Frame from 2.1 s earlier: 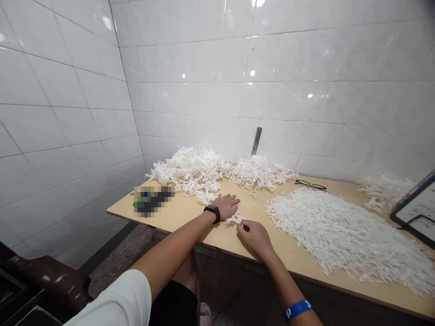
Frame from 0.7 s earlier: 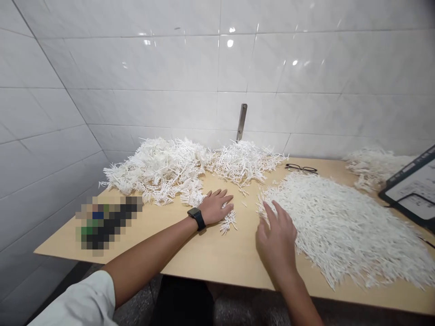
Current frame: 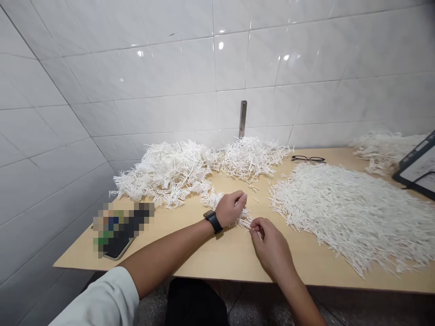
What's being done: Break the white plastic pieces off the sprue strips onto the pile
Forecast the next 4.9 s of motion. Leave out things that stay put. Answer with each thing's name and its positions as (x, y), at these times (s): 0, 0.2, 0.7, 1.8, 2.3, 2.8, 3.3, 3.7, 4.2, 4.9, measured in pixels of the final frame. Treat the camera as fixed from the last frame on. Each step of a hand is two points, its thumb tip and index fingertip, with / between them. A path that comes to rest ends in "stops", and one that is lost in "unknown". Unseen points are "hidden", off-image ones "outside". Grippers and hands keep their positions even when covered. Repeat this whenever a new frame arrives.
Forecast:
white plastic sprue strip: (243, 218) (242, 217) (240, 218) (257, 226) (256, 226) (255, 229) (252, 236) (259, 234) (263, 238) (257, 235)
left hand: (247, 196)/(245, 207) (241, 190)/(242, 200) (229, 185)/(237, 197) (258, 218)/(266, 221) (261, 221)/(261, 223) (261, 223)/(262, 224) (261, 227)/(258, 228) (264, 226)/(257, 232) (269, 241)/(260, 237) (264, 228)/(253, 231)
right hand: (254, 229)/(252, 230) (255, 230)/(251, 226) (249, 230)/(251, 232) (271, 222)/(267, 225) (269, 220)/(266, 224) (261, 220)/(262, 204) (262, 219)/(264, 203) (270, 218)/(261, 206) (276, 236)/(265, 230) (312, 216)/(302, 208)

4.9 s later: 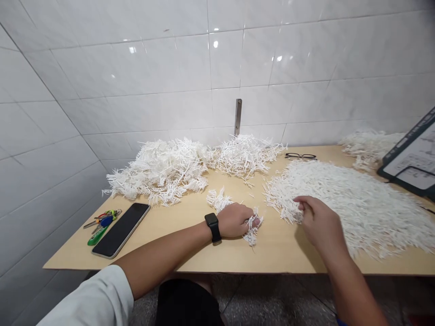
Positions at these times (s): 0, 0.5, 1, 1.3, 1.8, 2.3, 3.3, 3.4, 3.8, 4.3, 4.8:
white plastic sprue strip: (252, 229) (251, 237) (254, 237) (255, 240) (257, 248) (258, 253) (258, 247) (259, 249) (252, 252) (251, 226) (251, 232)
left hand: (259, 223)/(249, 226) (251, 226)/(250, 229) (257, 226)/(249, 232) (260, 230)/(251, 237) (266, 240)/(259, 248) (269, 248)/(253, 250) (261, 240)/(253, 243) (262, 240)/(254, 246) (264, 239)/(249, 244) (256, 213)/(242, 221) (258, 220)/(244, 225)
right hand: (304, 210)/(295, 202) (253, 215)/(254, 202) (271, 213)/(262, 208) (276, 218)/(262, 214) (293, 227)/(271, 223) unknown

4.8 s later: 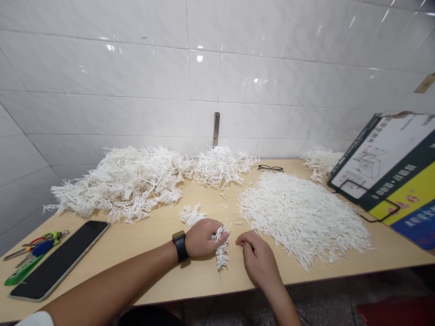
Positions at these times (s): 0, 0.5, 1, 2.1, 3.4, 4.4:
white plastic sprue strip: (222, 248) (222, 248) (222, 248) (222, 250) (222, 250) (222, 239)
left hand: (229, 235)/(215, 241) (229, 236)/(215, 242) (229, 235)/(215, 242) (230, 235)/(215, 244) (230, 236)/(215, 244) (225, 225)/(213, 235)
right hand: (248, 243)/(239, 248) (248, 243)/(239, 246) (248, 243)/(238, 246) (247, 238)/(238, 233) (246, 236)/(237, 233) (246, 223)/(241, 219)

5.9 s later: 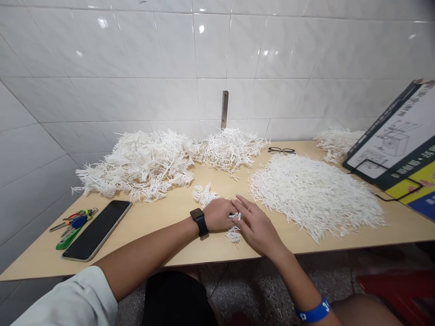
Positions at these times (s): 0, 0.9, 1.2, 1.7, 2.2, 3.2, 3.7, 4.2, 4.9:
white plastic sprue strip: (235, 227) (234, 236) (236, 230) (233, 228) (235, 231) (233, 223) (232, 218) (230, 212) (227, 203)
left hand: (240, 221)/(239, 222) (247, 228)/(232, 233) (246, 219)/(232, 226) (243, 214)/(237, 226) (245, 218)/(229, 225) (238, 205)/(230, 215) (239, 205)/(230, 216) (233, 195)/(231, 206) (230, 186)/(226, 199)

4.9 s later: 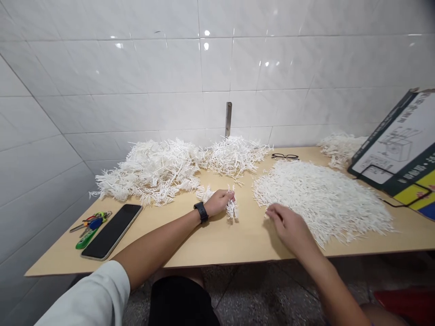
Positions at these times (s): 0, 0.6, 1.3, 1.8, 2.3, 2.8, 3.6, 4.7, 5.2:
left hand: (234, 190)/(231, 203) (234, 193)/(231, 204) (232, 190)/(229, 203) (234, 192)/(233, 206) (232, 187)/(230, 200) (233, 190)/(231, 203) (235, 191)/(233, 206) (239, 195)/(236, 203) (240, 198)/(238, 209)
right hand: (268, 213)/(270, 220) (241, 218)/(247, 235) (236, 217)/(243, 233) (250, 204)/(251, 207) (265, 211)/(260, 214) (234, 215)/(242, 230) (252, 206)/(257, 223) (234, 218)/(246, 228) (241, 229)/(244, 244)

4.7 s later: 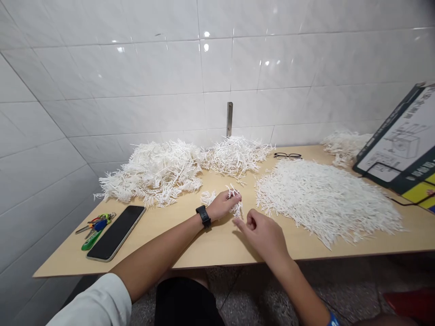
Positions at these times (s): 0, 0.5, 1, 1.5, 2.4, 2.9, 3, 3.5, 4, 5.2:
white plastic sprue strip: (236, 204) (238, 208) (235, 202) (235, 202) (232, 201) (237, 203) (229, 198) stops
left hand: (243, 195)/(240, 203) (243, 198)/(241, 209) (236, 190)/(236, 199) (239, 193)/(238, 202) (237, 191)/(238, 198) (237, 192)/(238, 201) (231, 188)/(233, 196) (236, 190)/(237, 198) (233, 189)/(235, 198) (234, 187)/(237, 194)
right hand: (238, 218)/(250, 228) (245, 229)/(248, 244) (275, 211)/(272, 213) (242, 214)/(248, 230) (240, 211)/(253, 218) (239, 217)/(246, 228) (244, 224)/(249, 236) (244, 209)/(253, 207) (232, 221)/(241, 228) (243, 206)/(250, 202)

